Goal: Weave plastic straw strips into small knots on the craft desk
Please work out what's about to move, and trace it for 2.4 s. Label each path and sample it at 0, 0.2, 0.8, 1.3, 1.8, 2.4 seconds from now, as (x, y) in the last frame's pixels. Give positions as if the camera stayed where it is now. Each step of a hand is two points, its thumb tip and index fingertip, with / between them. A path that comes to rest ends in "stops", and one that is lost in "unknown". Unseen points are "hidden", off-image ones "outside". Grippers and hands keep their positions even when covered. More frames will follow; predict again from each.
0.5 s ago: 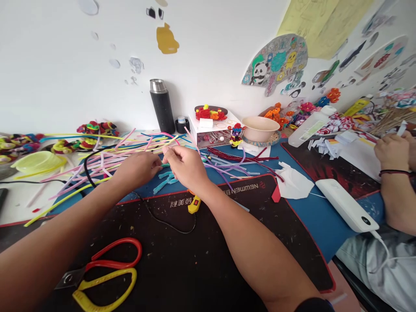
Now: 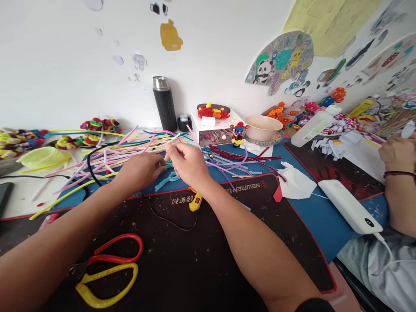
left hand: (165, 167)/(163, 170) (169, 168)/(167, 169) (177, 175)/(178, 170) (167, 177)/(161, 177) (162, 178)/(162, 180) (134, 138)/(138, 133)
right hand: (161, 140)/(167, 160) (161, 141)/(166, 161) (161, 144)/(164, 162) (160, 145)/(164, 163) (155, 153)/(162, 169) (145, 173)/(159, 182)

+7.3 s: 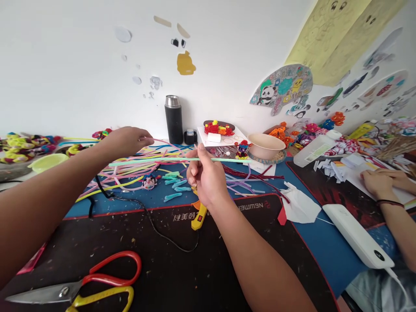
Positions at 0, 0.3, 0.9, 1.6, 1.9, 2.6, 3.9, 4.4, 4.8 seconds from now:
light green pipe cleaner strip: (177, 159) (176, 161) (136, 183) (129, 187) (134, 198) (128, 218) (117, 241) (111, 257) (128, 236)
left hand: (155, 142)/(150, 145) (153, 152)/(153, 146) (133, 184)/(133, 185) (122, 181)/(123, 184) unknown
right hand: (202, 134)/(188, 157) (200, 136)/(187, 157) (160, 163)/(144, 187) (138, 180)/(138, 185) (140, 180)/(143, 197) (117, 219)/(135, 236) (131, 190)/(140, 203) (122, 203)/(135, 208) (129, 189)/(143, 202)

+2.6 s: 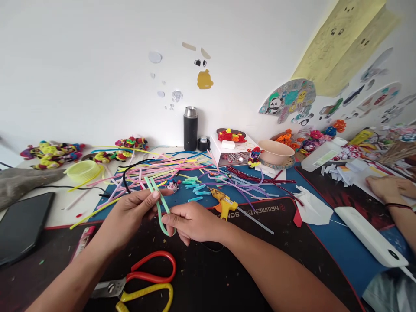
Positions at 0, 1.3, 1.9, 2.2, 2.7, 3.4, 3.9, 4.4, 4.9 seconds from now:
light green pipe cleaner strip: (164, 218) (162, 238) (161, 251) (171, 233) (184, 202) (186, 198) (188, 195) (193, 193) (194, 194)
left hand: (163, 189)/(169, 200) (176, 208)/(167, 230) (182, 214)/(167, 240) (186, 211)/(176, 232) (192, 220)/(188, 224) (180, 203)/(186, 211) (179, 205)/(178, 212) (184, 210)/(186, 209) (189, 218)/(190, 211)
right hand: (156, 219)/(170, 235) (172, 192)/(174, 204) (166, 204)/(170, 209) (171, 191)/(176, 203) (188, 175)/(189, 187) (199, 164)/(197, 178) (203, 162)/(200, 175) stops

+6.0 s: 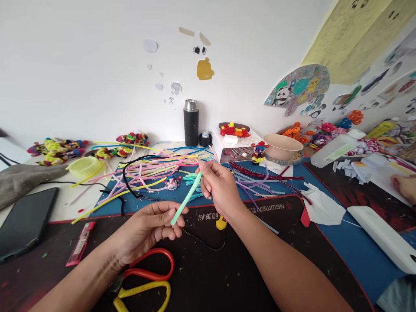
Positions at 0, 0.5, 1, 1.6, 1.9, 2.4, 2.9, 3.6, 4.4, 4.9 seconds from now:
light green pipe cleaner strip: (187, 198) (189, 201) (189, 199) (187, 202) (188, 207) (179, 239) (177, 245) (159, 189) (166, 189) (171, 190)
left hand: (180, 213)/(185, 211) (178, 221)/(189, 217) (178, 224)/(185, 216) (181, 228)/(184, 224) (185, 236)/(188, 231) (183, 210)/(184, 213) (185, 217)/(181, 222) (153, 186)/(153, 183) (165, 192)/(161, 187) (166, 192)/(158, 192)
right hand: (199, 159)/(198, 174) (200, 159)/(199, 174) (200, 160)/(197, 174) (196, 161)/(194, 175) (190, 166)/(190, 180) (163, 194)/(173, 204) (160, 200)/(175, 210) (162, 199)/(166, 197) (170, 186)/(174, 192) (164, 195)/(173, 204)

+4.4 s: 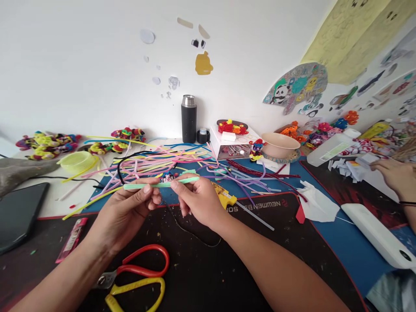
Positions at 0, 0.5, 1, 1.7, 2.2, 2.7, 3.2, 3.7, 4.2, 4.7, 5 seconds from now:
light green pipe cleaner strip: (161, 185) (167, 185) (166, 186) (168, 187) (171, 185) (165, 183) (163, 184) (162, 199) (169, 197) (173, 192) (172, 194)
left hand: (160, 187)/(156, 182) (162, 188)/(153, 187) (162, 189)/(157, 187) (161, 188)/(159, 189) (175, 198)/(164, 208) (175, 203)/(165, 214) (176, 205)/(162, 218) (171, 227)/(161, 234) (173, 221)/(170, 231) (177, 214)/(172, 224) (175, 216)/(171, 228)
right hand: (166, 181)/(170, 187) (158, 190)/(168, 200) (159, 190)/(162, 194) (161, 188)/(172, 192) (159, 193)/(173, 196) (156, 196)/(171, 196) (155, 201)/(167, 199) (149, 215)/(163, 205) (151, 213)/(165, 204) (152, 201)/(168, 197) (151, 205)/(165, 198)

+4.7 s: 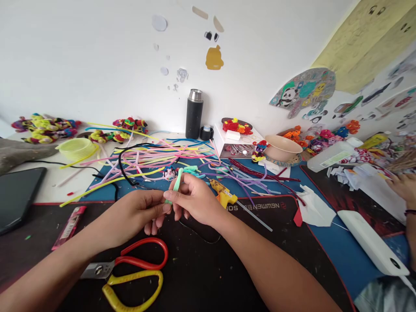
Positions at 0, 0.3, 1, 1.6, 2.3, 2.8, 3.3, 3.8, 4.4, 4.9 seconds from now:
light green pipe cleaner strip: (176, 186) (176, 189) (179, 187) (180, 187) (183, 181) (183, 182) (183, 182) (185, 182) (176, 183) (170, 185)
left hand: (180, 209)/(173, 219) (178, 211)/(172, 222) (170, 186)/(165, 190) (170, 189)/(165, 193) (174, 189)/(172, 187) (176, 192)/(164, 208) (178, 193)/(157, 210) (179, 194)/(166, 205) (168, 191)/(153, 201) (169, 188)/(165, 186)
right hand: (156, 195)/(171, 191) (154, 198)/(167, 192) (162, 188)/(173, 190) (160, 189)/(173, 190) (166, 181)/(174, 190) (162, 184)/(175, 192) stops

